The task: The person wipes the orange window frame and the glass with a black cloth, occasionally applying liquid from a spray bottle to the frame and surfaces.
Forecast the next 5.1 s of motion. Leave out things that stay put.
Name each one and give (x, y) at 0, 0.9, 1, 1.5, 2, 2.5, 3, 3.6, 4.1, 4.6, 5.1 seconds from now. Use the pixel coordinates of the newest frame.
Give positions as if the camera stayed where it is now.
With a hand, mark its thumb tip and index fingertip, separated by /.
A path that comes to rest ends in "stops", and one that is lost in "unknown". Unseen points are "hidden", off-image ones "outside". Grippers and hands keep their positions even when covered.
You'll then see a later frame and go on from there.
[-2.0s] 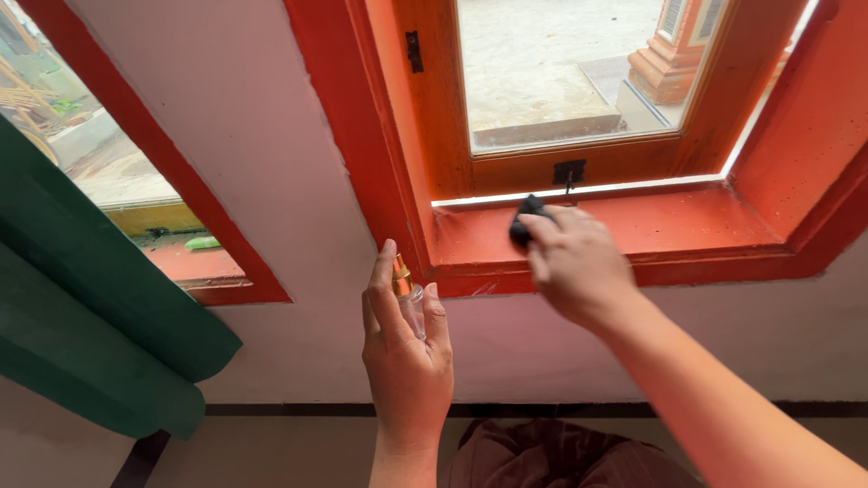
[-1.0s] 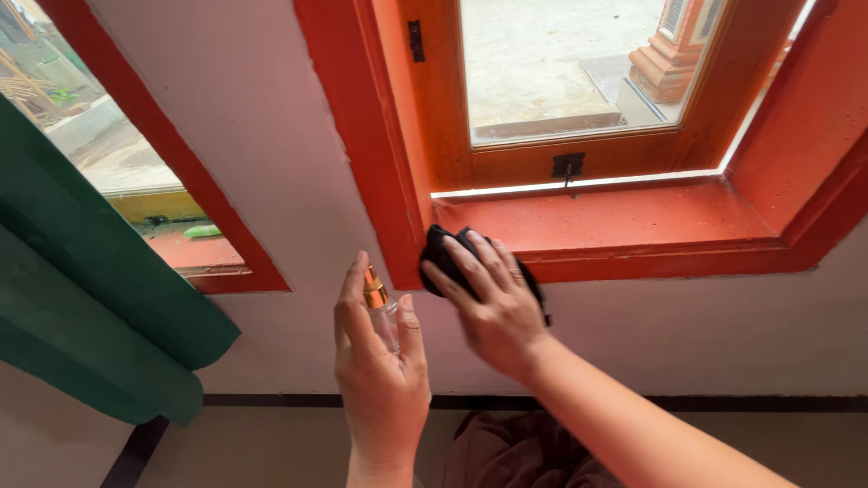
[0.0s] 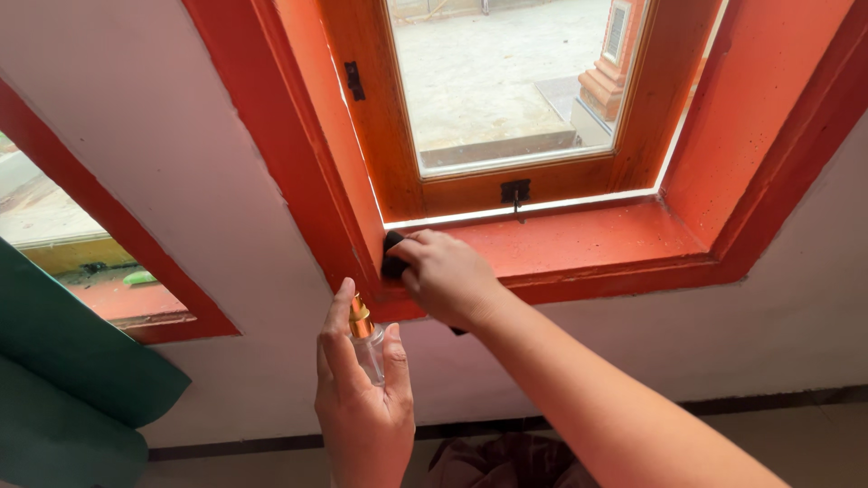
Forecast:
clear spray bottle with gold nozzle: (368, 350) (419, 198) (416, 197) (403, 204) (411, 210) stops
black cloth: (396, 258) (550, 229) (590, 214) (464, 247) (617, 205) (595, 229) (571, 207) (601, 206) (516, 218) (551, 215) (593, 202)
wooden window sash with glass pane: (513, 87) (513, 87) (513, 87) (513, 87) (513, 87) (513, 87) (508, 66) (500, 71) (504, 84) stops
left hand: (393, 331)/(348, 289) (449, 175)/(416, 154) (445, 173)/(414, 152) (433, 199)/(392, 177) (443, 201)/(373, 170) (508, 212)/(519, 159) (498, 192)/(498, 150) (476, 206)/(498, 152) (491, 205)/(500, 153) (491, 209)/(515, 168) (503, 205)/(514, 166)
right hand: (411, 273)/(403, 256) (569, 240)/(551, 222) (599, 223)/(584, 208) (482, 270)/(473, 241) (626, 215)/(617, 196) (601, 251)/(595, 227) (575, 211)/(568, 198) (600, 210)/(597, 201) (525, 230)/(523, 219) (558, 222)/(561, 209) (597, 211)/(593, 199)

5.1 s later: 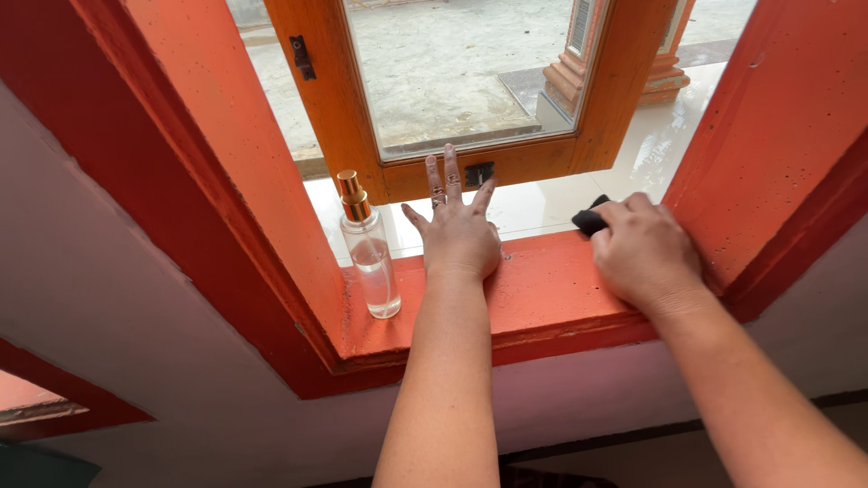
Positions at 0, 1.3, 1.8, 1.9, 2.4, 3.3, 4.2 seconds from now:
black cloth: (593, 220) (627, 242) outside outside outside (752, 174) (583, 312)
wooden window sash with glass pane: (473, 73) (475, 65) (470, 58) (469, 56) (471, 54) (467, 49) (475, 53)
left hand: (484, 226)/(494, 178) (473, 221)/(467, 146) (472, 221)/(466, 147) (470, 221)/(465, 147) (470, 221)/(464, 147) (464, 222)/(459, 147) (461, 218)/(458, 148)
right hand: (599, 232)/(592, 216) (641, 256)/(635, 232) (832, 229)/(833, 168) (802, 199)/(822, 137) (800, 144)/(766, 108) (650, 206)/(640, 202) (551, 274)/(526, 272)

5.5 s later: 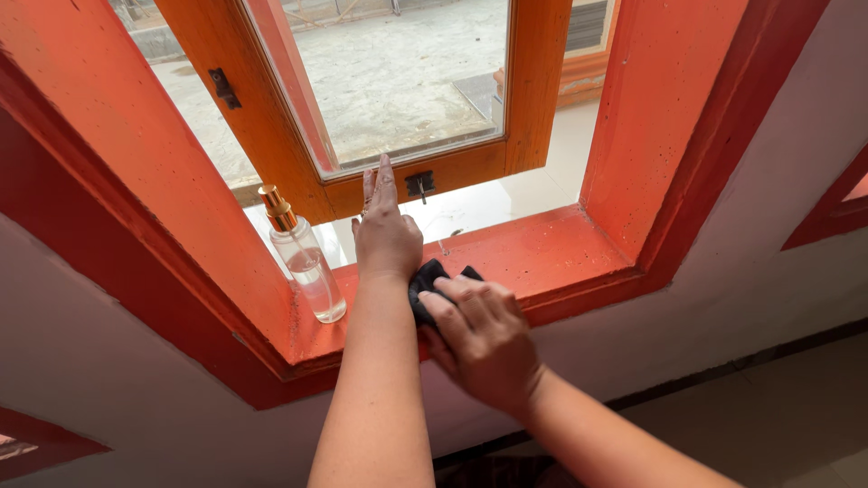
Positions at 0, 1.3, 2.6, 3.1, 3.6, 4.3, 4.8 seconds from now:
black cloth: (434, 286) (465, 290) (558, 232) (518, 285) (556, 273) (546, 282) (508, 321)
wooden window sash with glass pane: (396, 81) (391, 76) (382, 53) (387, 63) (387, 70) (388, 80) (391, 81)
left hand: (398, 220)/(381, 152) (394, 173)/(375, 151) (403, 170)/(377, 148) (403, 174)/(378, 152) (399, 174)/(374, 152) (394, 178)/(374, 158) (390, 178)/(374, 158)
right hand: (432, 322)/(434, 291) (422, 250)/(422, 247) (499, 202)/(485, 185) (467, 237)/(461, 227) (527, 215)/(518, 212) (516, 229)/(508, 223) (480, 272)/(465, 254)

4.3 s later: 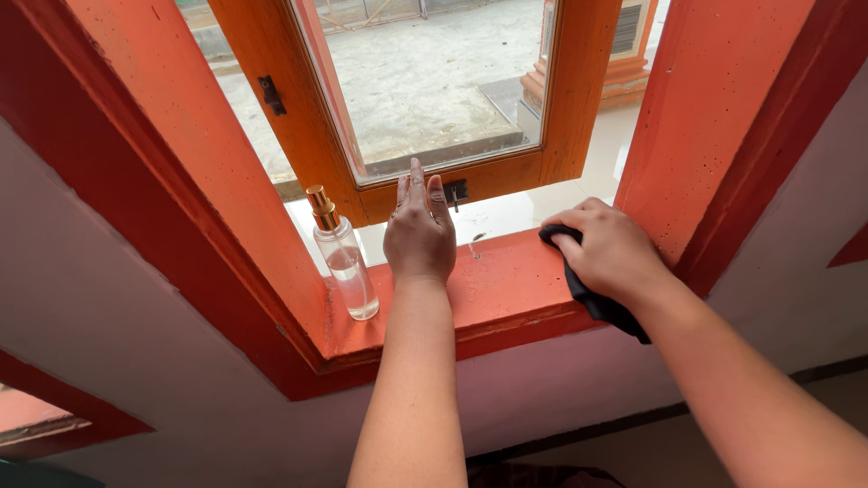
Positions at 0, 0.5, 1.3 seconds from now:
black cloth: (587, 291) (548, 330) (574, 286)
left hand: (437, 181)/(417, 160) (434, 181)/(416, 161) (429, 207)/(414, 160)
right hand: (558, 237)/(549, 230) (521, 278)/(506, 260) (550, 231)/(536, 218)

